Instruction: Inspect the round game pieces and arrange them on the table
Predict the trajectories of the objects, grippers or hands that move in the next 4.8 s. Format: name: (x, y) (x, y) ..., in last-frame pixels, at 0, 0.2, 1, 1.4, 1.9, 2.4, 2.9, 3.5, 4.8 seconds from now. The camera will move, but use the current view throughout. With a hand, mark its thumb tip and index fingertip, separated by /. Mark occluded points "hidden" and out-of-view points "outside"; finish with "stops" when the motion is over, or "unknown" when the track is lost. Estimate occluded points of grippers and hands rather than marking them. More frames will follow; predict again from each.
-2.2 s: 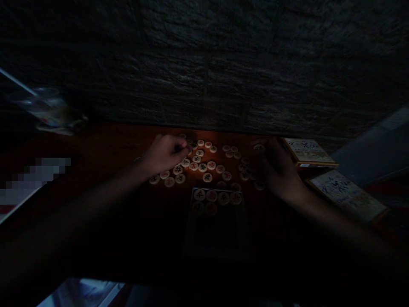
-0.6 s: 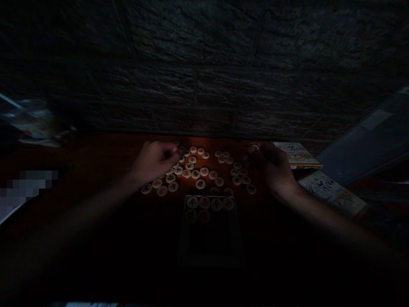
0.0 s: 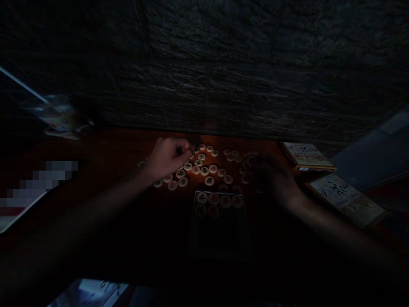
round wooden chess piece with dark character: (251, 159) (248, 160) (252, 161) (245, 167) (238, 176) stops
left hand: (191, 150)/(187, 158) (191, 150)/(189, 157) (191, 151)/(189, 158) (191, 150)/(188, 158) (190, 150)/(188, 158) (190, 151)/(188, 158) (190, 150)/(187, 158) (177, 138)/(177, 145) (186, 148)/(189, 146)
right hand: (249, 159)/(245, 158) (243, 165)/(242, 159) (248, 157)/(248, 167) (238, 173)/(237, 165) (235, 177)/(234, 175) (236, 181)/(230, 179) (237, 179)/(232, 176) (240, 174)/(233, 170) (245, 169)/(240, 165)

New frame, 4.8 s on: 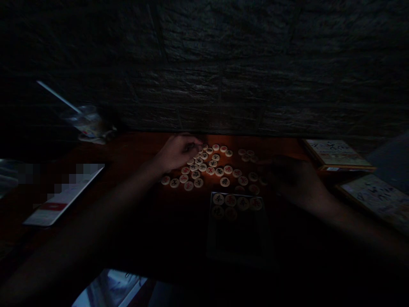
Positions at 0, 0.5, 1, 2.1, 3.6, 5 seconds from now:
round wooden chess piece with red character: (224, 149) (224, 149) (223, 147) (239, 164) (249, 176) (250, 179)
left hand: (200, 149)/(203, 148) (221, 147)/(229, 145) (222, 149)/(223, 153) (245, 165)/(245, 158) (250, 178)/(251, 169) (253, 189)/(259, 175)
right hand: (263, 170)/(256, 166) (260, 170)/(255, 167) (262, 169)/(253, 166) (241, 160)/(241, 170) (251, 171)/(252, 185) (244, 180)/(248, 184)

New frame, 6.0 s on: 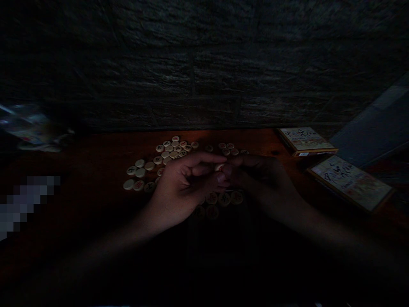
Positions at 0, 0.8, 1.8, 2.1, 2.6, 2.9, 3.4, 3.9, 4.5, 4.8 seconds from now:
round wooden chess piece with red character: (220, 169) (226, 171) (223, 171) (223, 171) (224, 175) (224, 172) (224, 174) (223, 174) (224, 177) (223, 177)
left hand: (230, 177)/(230, 161) (230, 173)/(229, 165) (226, 168)/(230, 162) (222, 170)/(227, 162) (225, 177)/(232, 166) (226, 171)/(230, 165) (225, 176)/(230, 165) stops
right hand: (220, 173)/(218, 176) (217, 181)/(217, 180) (226, 168)/(218, 177) (227, 168)/(216, 169) (221, 172)/(220, 178) (225, 170)/(222, 180) (220, 172)/(221, 181) stops

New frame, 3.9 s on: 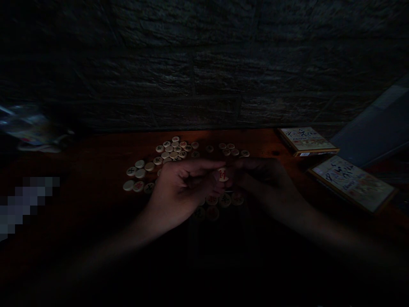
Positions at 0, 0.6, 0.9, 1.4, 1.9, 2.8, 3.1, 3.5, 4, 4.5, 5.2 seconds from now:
round wooden chess piece with red character: (223, 175) (225, 178) (224, 178) (225, 179) (223, 174) (223, 169) (225, 172) (226, 176) (227, 179) (225, 175) (229, 181)
left hand: (227, 176)/(228, 166) (226, 175)/(231, 170) (227, 178)/(229, 170) (228, 178)/(231, 172) (223, 171)/(229, 164) (227, 178)/(231, 170) (225, 182)/(230, 160) (227, 187)/(233, 169) (227, 191)/(234, 170) (221, 183)/(230, 165) (223, 189)/(234, 173)
right hand: (222, 176)/(220, 179) (221, 175)/(222, 183) (221, 174)/(219, 183) (220, 174)/(221, 186) (224, 170)/(226, 184) (221, 180)/(216, 178) (223, 176)/(223, 184) (223, 172)/(226, 187) (220, 186)/(217, 184) (223, 174)/(222, 186) (223, 184)/(220, 192)

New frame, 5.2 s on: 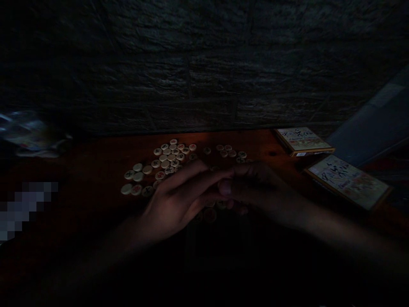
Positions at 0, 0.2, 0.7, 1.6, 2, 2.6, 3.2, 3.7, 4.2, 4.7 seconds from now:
round wooden chess piece with red character: (224, 182) (224, 183) (220, 177) (224, 183) (224, 183) (226, 183) (223, 180) (225, 183) (220, 174) (218, 172)
left hand: (219, 191)/(230, 175) (218, 192)/(231, 175) (207, 182)/(224, 169) (214, 189)/(230, 177) (214, 188)/(228, 173) (217, 191)/(233, 171) (216, 187)/(227, 168) (217, 191)/(228, 174) (219, 182)/(225, 165) (217, 181)/(222, 163)
right hand: (218, 186)/(216, 194) (219, 187)/(217, 195) (222, 187)/(221, 194) (218, 187)/(220, 195) (221, 180)/(224, 196) (218, 190)/(215, 190) (223, 176)/(221, 191) (217, 195)/(218, 190) (224, 174)/(216, 174) (223, 175)/(217, 174)

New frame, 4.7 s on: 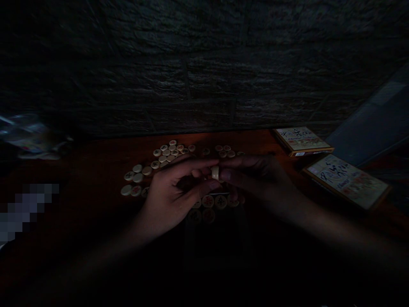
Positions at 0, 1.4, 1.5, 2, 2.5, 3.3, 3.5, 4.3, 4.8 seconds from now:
left hand: (215, 181)/(219, 163) (214, 184)/(215, 165) (210, 181)/(212, 167) (221, 179)/(217, 174) (222, 184)/(218, 172) (224, 189)/(220, 180) (223, 188)/(219, 187) (223, 194)/(220, 180) (223, 195)/(222, 180)
right hand: (220, 175)/(215, 174) (218, 186)/(214, 171) (218, 186)/(216, 171) (217, 192)/(215, 171) (218, 192)/(214, 172) (218, 193)/(214, 172) (217, 194)/(213, 172) (215, 199)/(213, 173) (216, 198)/(214, 172)

